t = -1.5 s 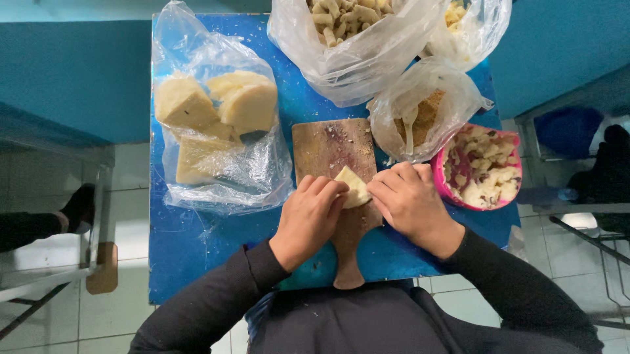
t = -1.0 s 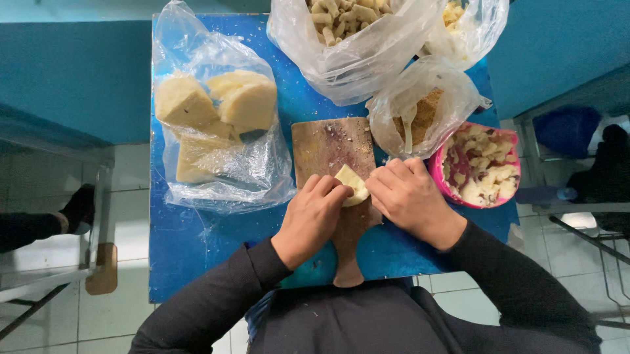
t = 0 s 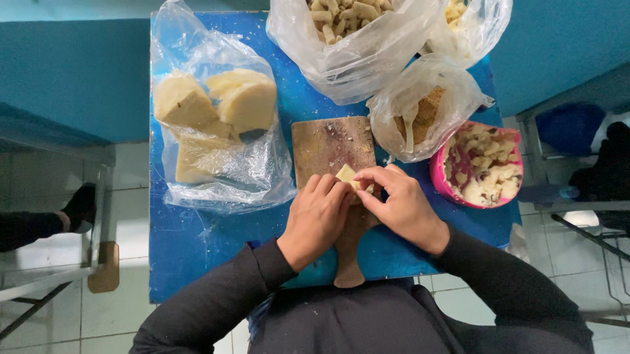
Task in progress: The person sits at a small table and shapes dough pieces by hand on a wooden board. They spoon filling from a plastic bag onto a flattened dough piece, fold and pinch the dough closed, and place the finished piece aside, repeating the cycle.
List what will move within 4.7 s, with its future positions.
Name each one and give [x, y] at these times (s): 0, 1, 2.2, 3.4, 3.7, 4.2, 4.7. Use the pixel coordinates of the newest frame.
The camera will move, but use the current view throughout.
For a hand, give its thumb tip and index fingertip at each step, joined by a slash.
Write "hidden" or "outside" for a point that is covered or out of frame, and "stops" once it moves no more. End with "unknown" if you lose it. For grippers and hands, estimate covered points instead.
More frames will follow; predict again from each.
left hand: [350, 198]/[347, 195] [353, 215]/[346, 187] [346, 198]/[344, 191] [342, 189]/[339, 184] [335, 194]/[344, 185] [334, 192]/[342, 183] [334, 191]/[339, 181]
right hand: [360, 193]/[358, 177] [365, 205]/[357, 189] [358, 193]/[360, 190] [357, 187]/[354, 184] [360, 190]/[353, 183] [357, 183]/[355, 180] [355, 181]/[353, 175]

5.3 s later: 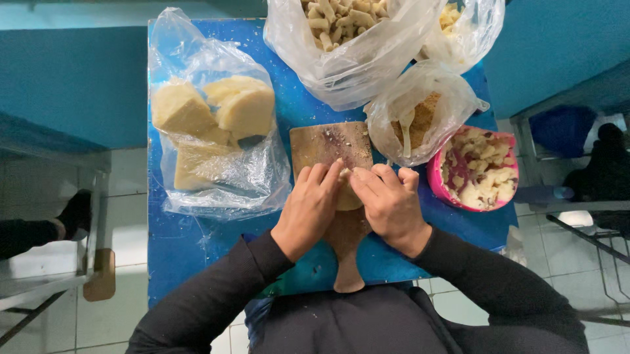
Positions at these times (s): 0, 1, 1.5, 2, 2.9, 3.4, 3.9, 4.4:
pale yellow dough wrapper: [345, 174] [351, 174] [363, 157] hidden hidden hidden hidden hidden
left hand: [333, 192]/[339, 165] [344, 177]/[342, 170] [348, 189]/[340, 170] [339, 202]/[332, 188] [333, 197]/[330, 189] [331, 200]/[322, 198] stops
right hand: [363, 191]/[351, 175] [365, 184]/[353, 171] [376, 160]/[366, 150] [407, 83]/[411, 36] [441, 207]/[455, 194] [382, 189]/[347, 168] [382, 185]/[351, 163] [391, 188]/[363, 163]

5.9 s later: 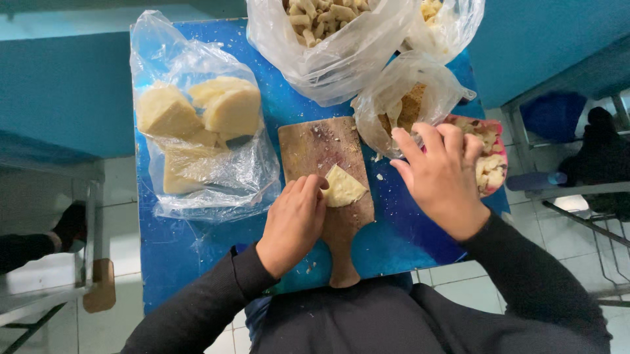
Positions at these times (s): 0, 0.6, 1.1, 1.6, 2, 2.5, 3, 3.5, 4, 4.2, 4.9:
cream plastic spoon: [395, 116] [395, 118] [413, 104] [415, 112] [417, 114] [379, 170] [358, 191] [395, 126] stops
left hand: [322, 198]/[323, 187] [324, 199]/[323, 188] [324, 200]/[323, 188] [324, 200]/[325, 186] [324, 198]/[325, 185] [327, 198]/[326, 181] [329, 197]/[328, 179] [335, 195]/[342, 182] [337, 200]/[345, 184] [336, 201]/[346, 184] [325, 207]/[340, 192]
right hand: [398, 164]/[397, 135] [409, 153]/[399, 145] [418, 111]/[423, 111] [436, 93]/[434, 94] [449, 95]/[441, 98] [411, 156]/[403, 153] [393, 212]/[377, 206] [403, 167]/[399, 144] [362, 198]/[365, 193] [359, 194]/[355, 188] [348, 191]/[348, 188]

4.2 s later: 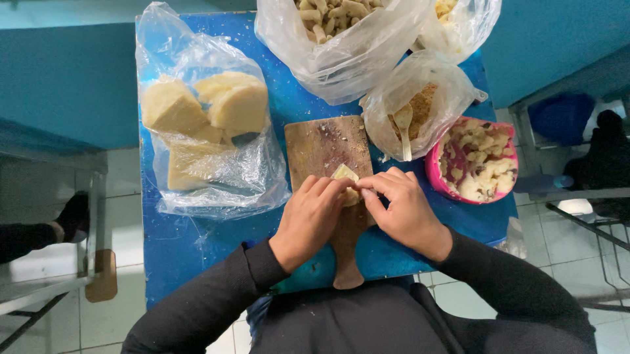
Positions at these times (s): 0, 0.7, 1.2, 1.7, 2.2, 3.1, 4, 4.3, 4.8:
pale yellow dough wrapper: [346, 185] [343, 180] [343, 178] [342, 174] [342, 176] [342, 171] [339, 165] [345, 171] [346, 176]
left hand: [341, 200]/[351, 183] [329, 206]/[344, 191] [337, 198]/[341, 188] [334, 192]/[338, 184] [331, 194]/[335, 185] [330, 191]/[338, 179] [330, 184]/[333, 155] [340, 179]/[341, 161] [341, 178]/[342, 170]
right hand: [364, 194]/[359, 188] [353, 191]/[352, 187] [354, 197]/[348, 188] [355, 187]/[352, 182] [354, 189]/[347, 185] [351, 181]/[346, 178] [354, 171]/[341, 153] [357, 169]/[351, 155] [355, 184]/[351, 174]

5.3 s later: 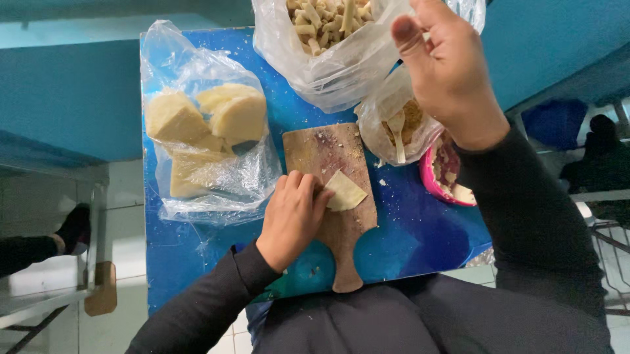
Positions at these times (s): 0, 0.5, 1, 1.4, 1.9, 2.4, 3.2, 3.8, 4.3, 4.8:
cream plastic spoon: [398, 131] [398, 131] [397, 127] [419, 112] [411, 119] [426, 124] [359, 195] [414, 120] stops
left hand: [329, 194]/[318, 189] [330, 197]/[325, 194] [329, 198]/[320, 194] [334, 197]/[330, 190] [330, 199]/[331, 184] [330, 197]/[329, 182] [326, 197]/[322, 173] [324, 198]/[325, 176] stops
right hand: [396, 29]/outside [409, 164]/[406, 149] [396, 154]/[413, 153] [432, 111]/[437, 115] [436, 114]/[436, 113] [458, 118]/[458, 120] [402, 215]/[385, 201] [482, 165]/[455, 153] [461, 190]/[441, 184] [432, 196]/[402, 190]

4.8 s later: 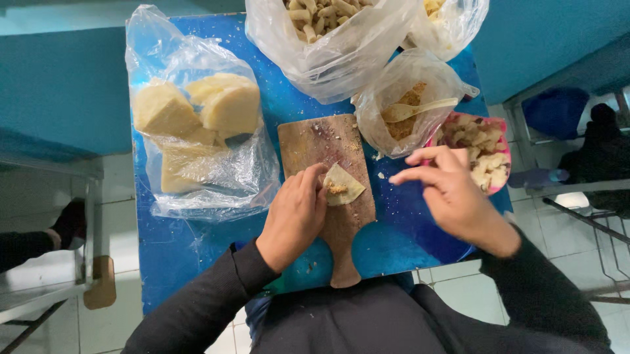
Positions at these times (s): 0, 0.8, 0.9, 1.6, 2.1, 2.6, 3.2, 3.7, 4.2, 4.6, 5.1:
thin translucent dough wrapper: [343, 186] [343, 186] [343, 186] [341, 186] [339, 185] [340, 185] [338, 181] [338, 178] [337, 175] stops
left hand: [324, 192]/[324, 169] [324, 189]/[325, 168] [325, 189]/[325, 167] [331, 192]/[330, 169] [327, 197]/[336, 177] [327, 201]/[335, 190] [330, 207]/[336, 194] [332, 191]/[329, 186] [327, 193]/[332, 187] [328, 187]/[334, 182] [325, 187]/[331, 179]
right hand: [432, 188]/[401, 183] [385, 193]/[350, 177] [386, 197]/[356, 182] [358, 192]/[362, 187] [353, 197]/[352, 179] [358, 208]/[349, 188] [353, 200]/[346, 189] [348, 187]/[353, 184] [348, 192]/[342, 183] [349, 186]/[344, 179] [346, 180]/[344, 174]

